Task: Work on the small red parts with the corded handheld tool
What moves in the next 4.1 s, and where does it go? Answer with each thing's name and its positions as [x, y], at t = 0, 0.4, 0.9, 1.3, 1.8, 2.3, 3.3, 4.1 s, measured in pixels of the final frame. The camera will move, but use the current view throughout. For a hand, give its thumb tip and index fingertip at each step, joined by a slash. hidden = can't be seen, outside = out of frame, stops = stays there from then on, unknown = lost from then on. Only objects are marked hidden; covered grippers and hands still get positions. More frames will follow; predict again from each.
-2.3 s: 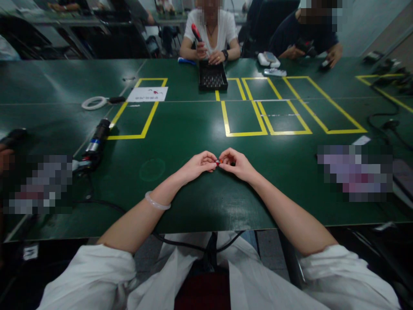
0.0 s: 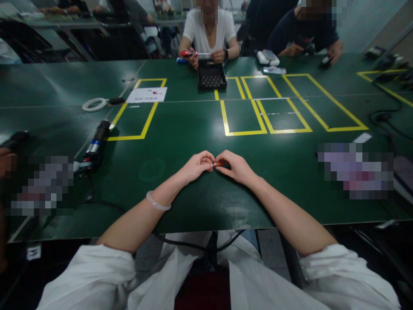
black corded electric screwdriver: [97, 144] [97, 144] [97, 144] [97, 144] [97, 144] [96, 142] [149, 144] [216, 143]
left hand: [214, 166]/[214, 162] [214, 166]/[214, 161] [215, 164]/[215, 162] [215, 165]/[215, 163] [210, 158]/[212, 157] [118, 153]/[97, 145] [162, 157]/[148, 146] [220, 170]/[218, 146]
right hand: [217, 168]/[216, 165] [218, 167]/[216, 164] [218, 166]/[216, 163] [219, 166]/[216, 163] [221, 162]/[220, 159] [220, 162]/[220, 158] [219, 163]/[219, 159] [224, 159]/[226, 157]

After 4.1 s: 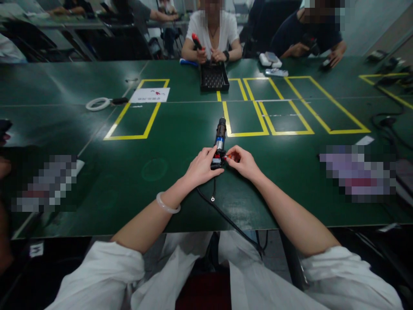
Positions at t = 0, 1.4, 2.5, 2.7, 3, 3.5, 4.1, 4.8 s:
black corded electric screwdriver: [220, 144] [222, 144] [137, 145] [114, 144] [109, 144] [106, 143] [103, 144] [103, 144]
left hand: [222, 170]/[220, 146] [227, 165]/[219, 146] [142, 159]/[131, 146] [122, 159]/[108, 149] [115, 159]/[100, 148] [113, 160]/[97, 156] [175, 146]/[176, 143] [221, 159]/[223, 156]

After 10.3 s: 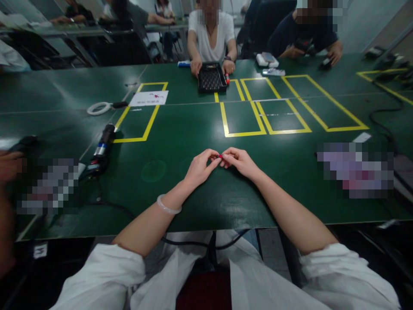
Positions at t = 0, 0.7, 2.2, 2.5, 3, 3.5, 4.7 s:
black corded electric screwdriver: [102, 147] [102, 147] [102, 147] [102, 147] [101, 149] [124, 149] [216, 144]
left hand: [220, 160]/[220, 159] [219, 163]/[220, 159] [205, 151]/[207, 144] [139, 152]/[128, 141] [107, 169]/[98, 165] [135, 169]/[124, 159] [218, 168]/[214, 149]

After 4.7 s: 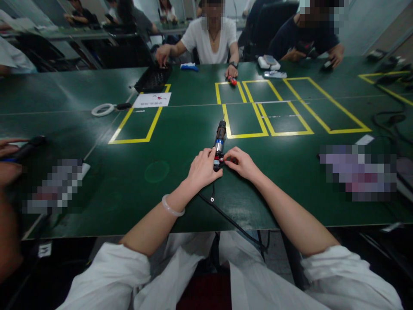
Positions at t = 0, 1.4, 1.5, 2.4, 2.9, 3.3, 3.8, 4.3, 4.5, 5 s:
black corded electric screwdriver: [219, 146] [156, 147] [142, 147] [111, 146] stops
left hand: [220, 169]/[217, 150] [159, 162]/[149, 149] [145, 162]/[133, 150] [117, 159]/[105, 160] [117, 151]/[108, 151] [210, 151]/[212, 150] [218, 156]/[220, 155] [222, 165]/[219, 160] stops

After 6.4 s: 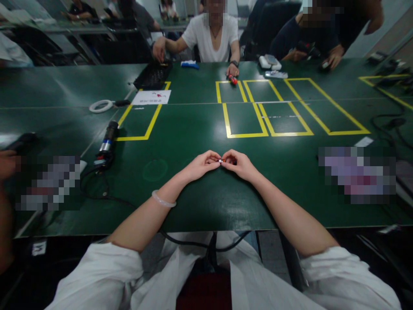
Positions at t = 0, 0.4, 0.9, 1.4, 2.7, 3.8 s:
black corded electric screwdriver: [106, 145] [106, 145] [107, 145] [113, 146] [217, 146] [219, 145]
left hand: [221, 164]/[220, 159] [175, 149]/[176, 143] [117, 162]/[104, 152] [126, 162]/[114, 153] [220, 173]/[218, 150] [222, 164]/[217, 146]

